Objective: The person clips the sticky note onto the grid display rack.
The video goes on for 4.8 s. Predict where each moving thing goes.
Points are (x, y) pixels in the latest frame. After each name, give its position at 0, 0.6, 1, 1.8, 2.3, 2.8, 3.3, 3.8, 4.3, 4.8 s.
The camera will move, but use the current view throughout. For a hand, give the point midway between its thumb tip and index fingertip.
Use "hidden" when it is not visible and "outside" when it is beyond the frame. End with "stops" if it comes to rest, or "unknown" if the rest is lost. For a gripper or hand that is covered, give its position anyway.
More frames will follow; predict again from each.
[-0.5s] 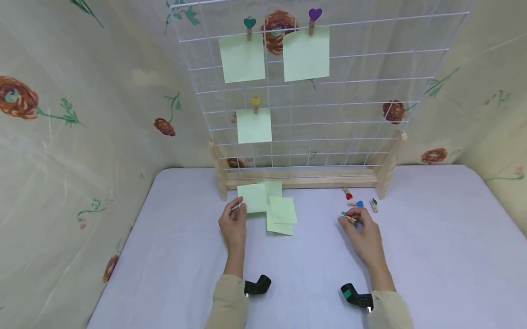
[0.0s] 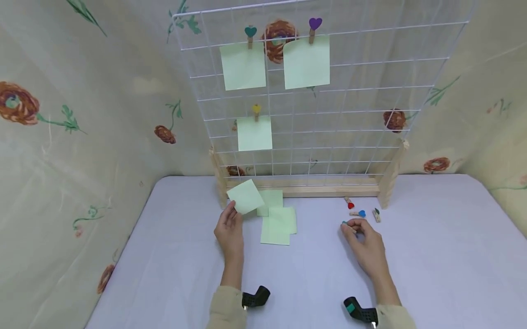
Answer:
light green sticky note: (245, 196) (249, 201) (279, 193) (294, 172) (298, 161) (300, 154) (303, 147) (322, 149) (314, 138) (307, 138)
teal heart clothespin: (348, 225) (352, 226) (347, 221) (343, 209) (341, 193) (340, 179) (335, 172) (336, 167) (336, 164) (334, 160)
left hand: (250, 205) (255, 204) (279, 195) (292, 171) (295, 159) (297, 152) (300, 146) (315, 145) (308, 137) (303, 135)
right hand: (349, 221) (349, 218) (349, 215) (345, 207) (346, 190) (346, 176) (343, 170) (344, 165) (343, 163) (343, 159)

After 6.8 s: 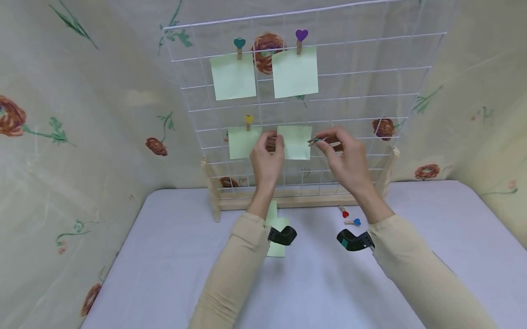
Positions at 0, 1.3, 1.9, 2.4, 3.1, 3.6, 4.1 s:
teal heart clothespin: (315, 141) (313, 129) (308, 124) (304, 122) (302, 120) stops
right hand: (323, 142) (322, 131) (317, 125) (313, 124) (310, 122) (307, 123) (306, 123)

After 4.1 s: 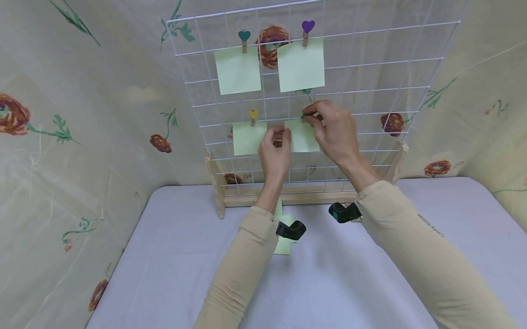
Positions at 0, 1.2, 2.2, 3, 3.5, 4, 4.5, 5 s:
left hand: (296, 132) (296, 137) (291, 143) (288, 161) (289, 172) (289, 185) (289, 196) (286, 207)
right hand: (312, 118) (315, 118) (325, 125) (338, 140) (347, 149) (356, 167) (364, 182) (370, 199)

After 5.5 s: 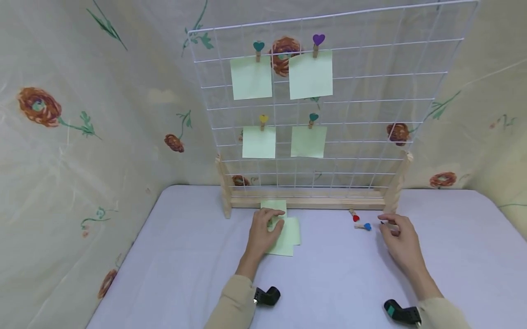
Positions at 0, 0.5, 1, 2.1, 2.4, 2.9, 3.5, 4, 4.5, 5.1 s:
light green sticky note: (289, 231) (289, 231) (289, 231) (289, 231) (287, 231) (293, 228) (296, 228) (295, 228) (296, 227) (300, 225)

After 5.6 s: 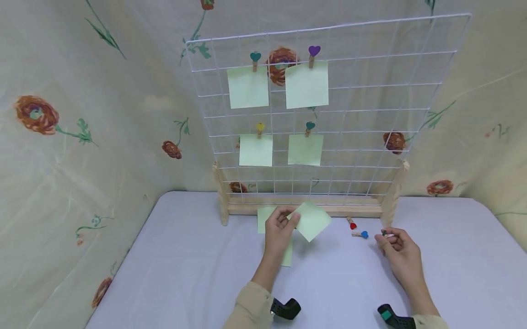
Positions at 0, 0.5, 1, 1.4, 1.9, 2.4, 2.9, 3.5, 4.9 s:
light green sticky note: (310, 221) (312, 215) (317, 205) (321, 198) (329, 187) (335, 181) (341, 171) (347, 163) (351, 131)
dark green heart clothespin: (386, 234) (388, 230) (375, 225) (374, 213) (377, 195) (378, 188) (376, 178) (390, 163) (395, 133)
left hand: (305, 209) (306, 206) (310, 200) (315, 196) (321, 186) (326, 180) (331, 172) (335, 163) (338, 137)
right hand: (382, 228) (383, 224) (380, 219) (379, 208) (380, 191) (383, 185) (384, 176) (395, 165) (404, 133)

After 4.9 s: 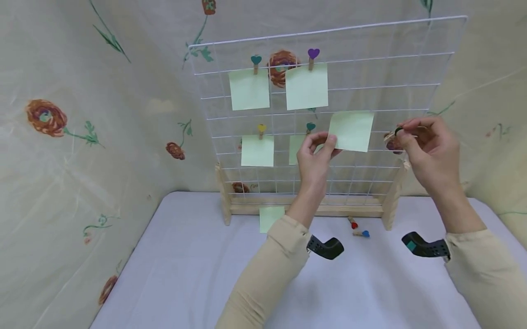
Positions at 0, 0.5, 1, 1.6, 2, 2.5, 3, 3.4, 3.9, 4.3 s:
light green sticky note: (351, 132) (354, 123) (357, 116) (359, 108) (360, 101) (361, 95) (363, 90) (362, 87) (364, 84) (364, 83)
dark green heart clothespin: (394, 133) (395, 122) (394, 115) (393, 98) (392, 89) (392, 79) (392, 69) (381, 62) (376, 54) (375, 54)
left hand: (338, 137) (340, 130) (343, 124) (345, 117) (346, 113) (346, 107) (347, 103) (346, 100) (347, 97) (348, 96)
right hand: (402, 133) (405, 126) (409, 120) (409, 104) (407, 95) (405, 84) (405, 75) (396, 70) (394, 66) (393, 66)

